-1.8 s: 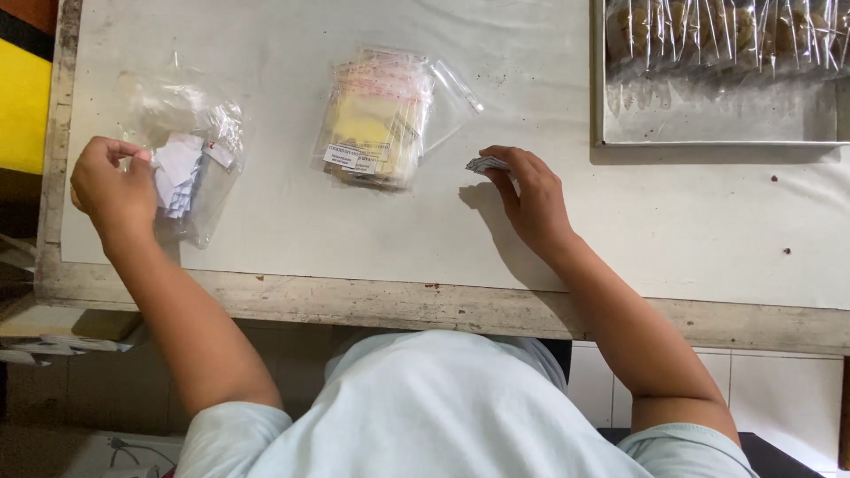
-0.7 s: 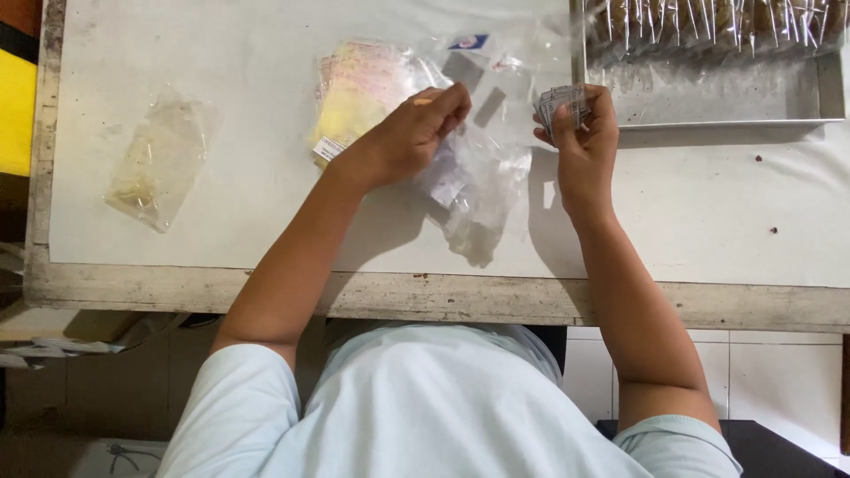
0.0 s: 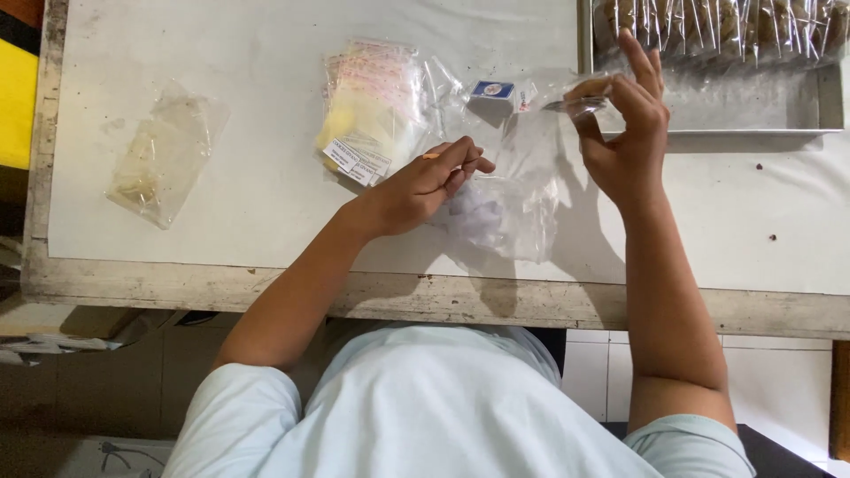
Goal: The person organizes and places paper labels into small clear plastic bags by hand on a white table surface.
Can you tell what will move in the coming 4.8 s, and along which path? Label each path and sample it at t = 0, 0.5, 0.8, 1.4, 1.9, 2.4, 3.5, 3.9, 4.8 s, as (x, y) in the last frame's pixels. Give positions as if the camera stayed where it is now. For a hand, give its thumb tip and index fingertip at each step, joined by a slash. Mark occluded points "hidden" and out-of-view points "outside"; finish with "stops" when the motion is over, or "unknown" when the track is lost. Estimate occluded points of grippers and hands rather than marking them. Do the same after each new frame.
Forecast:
clear bag of white paper labels: (491, 216) (451, 225) (486, 245) (510, 195) (500, 197) (504, 177) (529, 137) (536, 131) (517, 107)
small stack of paper labels: (574, 105) (574, 25) (565, 44) (589, 178) (541, 210) (542, 187) (530, 114) hidden hidden
large clear plastic bag: (521, 113) (516, 92) (497, 66) (482, 68) stops
blue logo card: (493, 90) (499, 125) (467, 106) (453, 99) stops
small white label with red print: (526, 101) (509, 101) (501, 102) (487, 96) stops
left hand: (466, 172)/(464, 183) (403, 181)/(414, 190) (460, 188)/(481, 194) (476, 147)/(481, 154) (478, 147)/(483, 148) (537, 206)/(512, 187) (500, 102)/(467, 134) (507, 91)/(466, 128) (453, 141)/(474, 65)
right hand: (583, 110)/(572, 102) (589, 31)/(582, 18) (574, 48)/(580, 35) (582, 178)/(599, 160) (525, 210)/(526, 191) (527, 195)/(531, 173) (534, 135)/(516, 116) (536, 127)/(537, 108) (521, 69)/(564, 78)

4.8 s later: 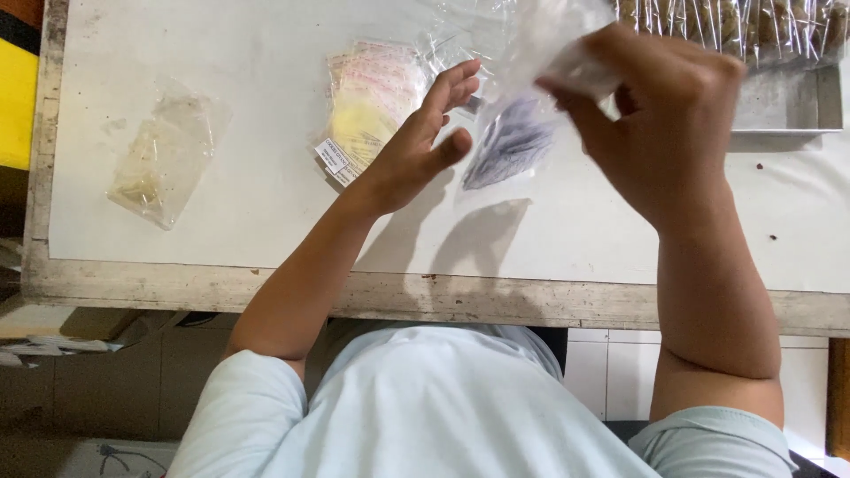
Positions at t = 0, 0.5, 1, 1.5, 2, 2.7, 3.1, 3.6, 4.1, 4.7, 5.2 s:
clear bag of white paper labels: (525, 106) (442, 107) (147, 45) (149, 65) stops
large clear plastic bag: (465, 37) (465, 37) (505, 54) (471, 69) (492, 188) (496, 195) (492, 177) (485, 231) (477, 224) (489, 206) (499, 205)
blue logo card: (461, 98) (461, 98) (461, 98) (447, 44) (463, 208) (468, 249) (476, 252) (472, 268) (500, 258) (508, 249) (646, 199)
small white label with red print: (495, 96) (495, 96) (495, 96) (510, 24) (544, 159) hidden hidden hidden hidden hidden hidden
left hand: (461, 140)/(479, 65) (444, 114)/(455, 120) (135, 42)/(133, 44) (409, 106)/(367, 38) (438, 196)/(427, 134) (457, 243)/(462, 235) (451, 270)/(467, 256) (446, 241)/(452, 223) (434, 238)/(454, 196) (458, 225)/(463, 185) (463, 218)/(459, 172)
right hand: (529, 69)/(572, 77) (610, 13)/outside (526, 118)/(530, 84) (524, 94)/(525, 110) (539, 181)/(530, 173) (556, 155)/(550, 155) (498, 231)/(492, 206) (472, 270)/(472, 257) (501, 248)/(503, 248) (521, 247)/(507, 243) (652, 200)/(661, 195)

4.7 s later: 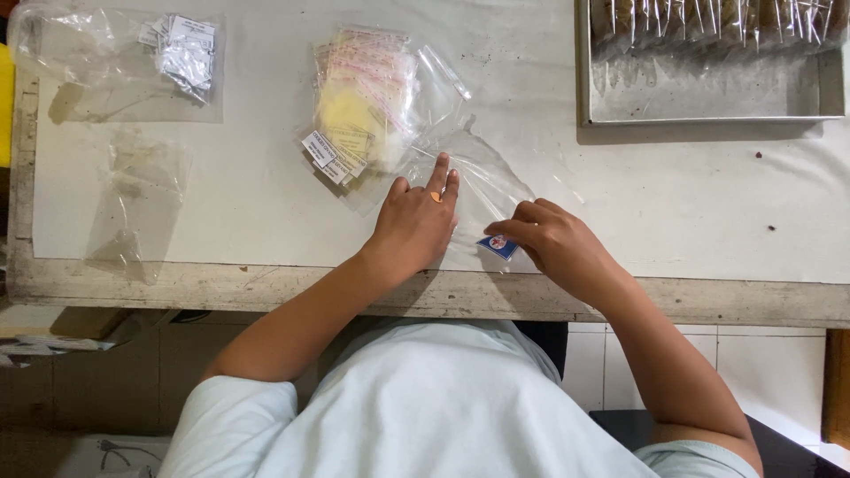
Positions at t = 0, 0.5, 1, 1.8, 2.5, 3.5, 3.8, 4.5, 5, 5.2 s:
large clear plastic bag: (481, 199) (491, 198) (484, 206) (497, 208) (518, 105) (422, 240) (428, 240) (435, 260) (444, 270) (442, 265)
blue logo card: (498, 244) (640, 191) (626, 201) stops
left hand: (449, 219)/(453, 178) (454, 212)/(450, 165) (428, 223)/(439, 209) (416, 218)/(419, 193) (453, 189)/(463, 167) (472, 177)/(445, 188) (466, 169)/(440, 184) (449, 141)/(442, 153) (457, 162)/(446, 160) (456, 157)/(447, 164)
right hand: (513, 241)/(499, 237) (647, 191)/(655, 186) (445, 178)/(417, 150) (450, 182)/(465, 120) (479, 186)/(481, 173) (475, 197)/(500, 189) (488, 181)/(501, 191) (473, 158)/(466, 153) (476, 154)/(472, 161) (470, 155)/(467, 164)

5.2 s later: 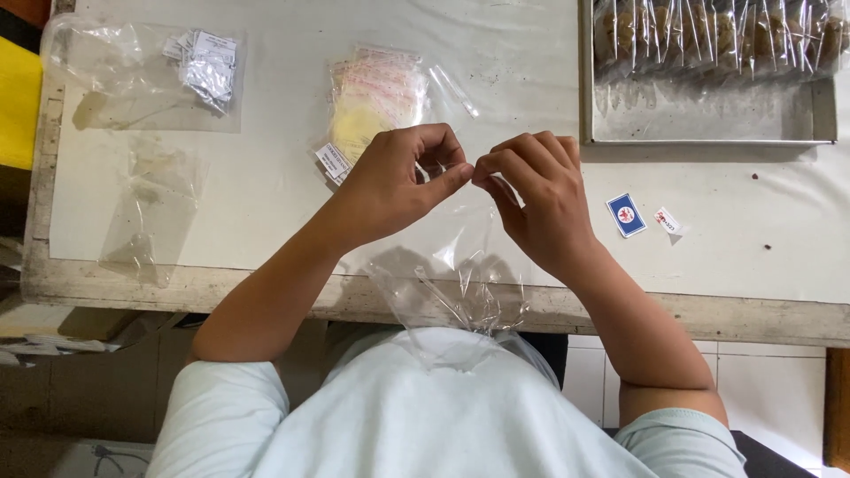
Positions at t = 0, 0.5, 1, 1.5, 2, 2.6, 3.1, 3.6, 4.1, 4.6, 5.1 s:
large clear plastic bag: (452, 272) (451, 263) (469, 281) (480, 282) (472, 257) (536, 185) (492, 189) (501, 186) (497, 199) stops
small clear bag with label: hidden hidden hidden hidden hidden hidden hidden hidden (371, 127) (359, 130) (443, 166)
left hand: (467, 170)/(458, 175) (475, 171)/(468, 183) (460, 182)/(454, 195) (454, 217)/(454, 225) (442, 191)/(442, 197) (467, 128)/(430, 137) (480, 209)/(474, 176) (477, 249)/(475, 181) (372, 150)/(328, 114) (354, 153)/(331, 130) (456, 190)/(442, 153)
right hand: (480, 168)/(477, 177) (491, 169)/(478, 184) (487, 203)/(488, 174) (502, 203)/(501, 211) (513, 187)/(515, 184) (517, 310)/(530, 290) (496, 208)/(484, 195) (537, 196)/(566, 158) (484, 195)/(497, 142) (474, 164)/(483, 111) (456, 163)/(472, 107)

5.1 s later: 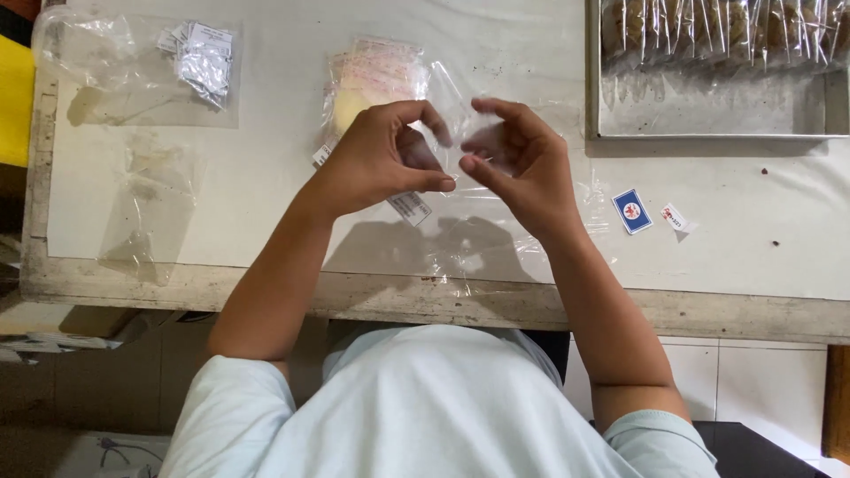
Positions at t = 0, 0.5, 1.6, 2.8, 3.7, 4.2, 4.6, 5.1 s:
small clear bag with label: (445, 166) (489, 119) (520, 133) (486, 145) (480, 149) (484, 165) (480, 166) (389, 158)
small clear bag with label: hidden hidden hidden hidden hidden (353, 141) (296, 128) (375, 123)
left hand: (458, 191)/(444, 152) (460, 140)/(425, 64) (351, 149)/(306, 116) (438, 119)/(463, 111) (471, 161)/(475, 145) (360, 168)/(313, 147) (304, 148)/(271, 112) (386, 140)/(365, 51)
right hand: (458, 162)/(475, 105) (525, 119)/(542, 103) (559, 125)/(559, 121) (521, 132)/(522, 130) (481, 146)/(487, 100) (483, 143)/(479, 141) (481, 146)/(474, 143) (390, 142)/(394, 145)

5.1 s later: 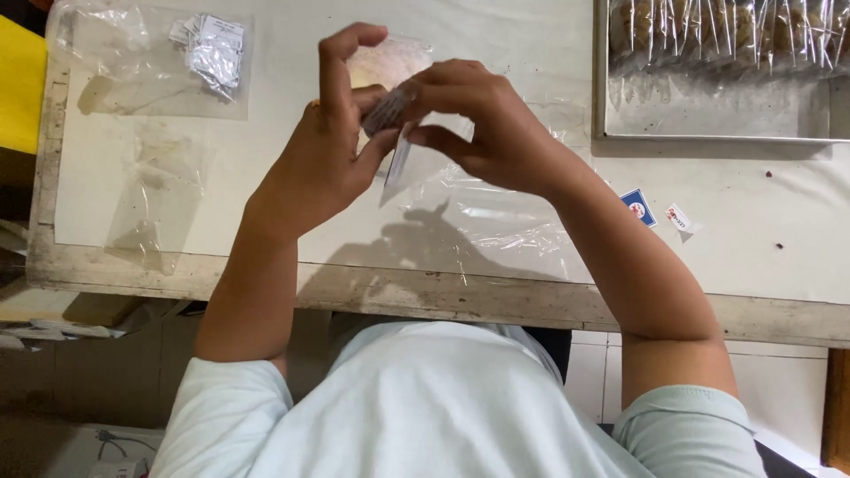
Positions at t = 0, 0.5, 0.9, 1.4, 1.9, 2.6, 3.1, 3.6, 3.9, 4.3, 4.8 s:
large clear plastic bag: (507, 206) (507, 206) (517, 192) (161, 99) (187, 116) stops
stack of small clear bags with pink strips: (392, 66) (392, 66) (392, 66) (392, 66) (392, 98) (406, 104) (404, 99) (436, 133) (498, 167) stops
small clear bag with label: (401, 149) (567, 122) (608, 118) (556, 132) (525, 148) (532, 143) (540, 137) (573, 122) (602, 118) (586, 108) (512, 135)
small clear bag with label: (388, 113) (555, 72) (607, 71) (549, 103) (518, 126) (526, 120) (533, 115) (571, 98) (602, 86) (586, 84) (510, 121)
left hand: (397, 131)/(381, 40) (472, 215)/(482, 150) (497, 134)/(505, 122) (116, 109)/(90, 83) (416, 126)/(336, 90) (417, 122)/(343, 83) (416, 124)/(352, 83) (424, 161)/(397, 122) (497, 137)/(495, 148) (515, 80)/(514, 21) (498, 123)/(487, 120)
right hand: (402, 133)/(405, 136) (574, 60)/(575, 54) (627, 52)/(631, 54) (566, 91)/(569, 87) (533, 114)/(542, 76) (547, 103)/(563, 66) (555, 100)/(574, 65) (593, 82)/(617, 46) (633, 72)/(662, 29) (618, 81)/(640, 44) (538, 122)/(530, 121)

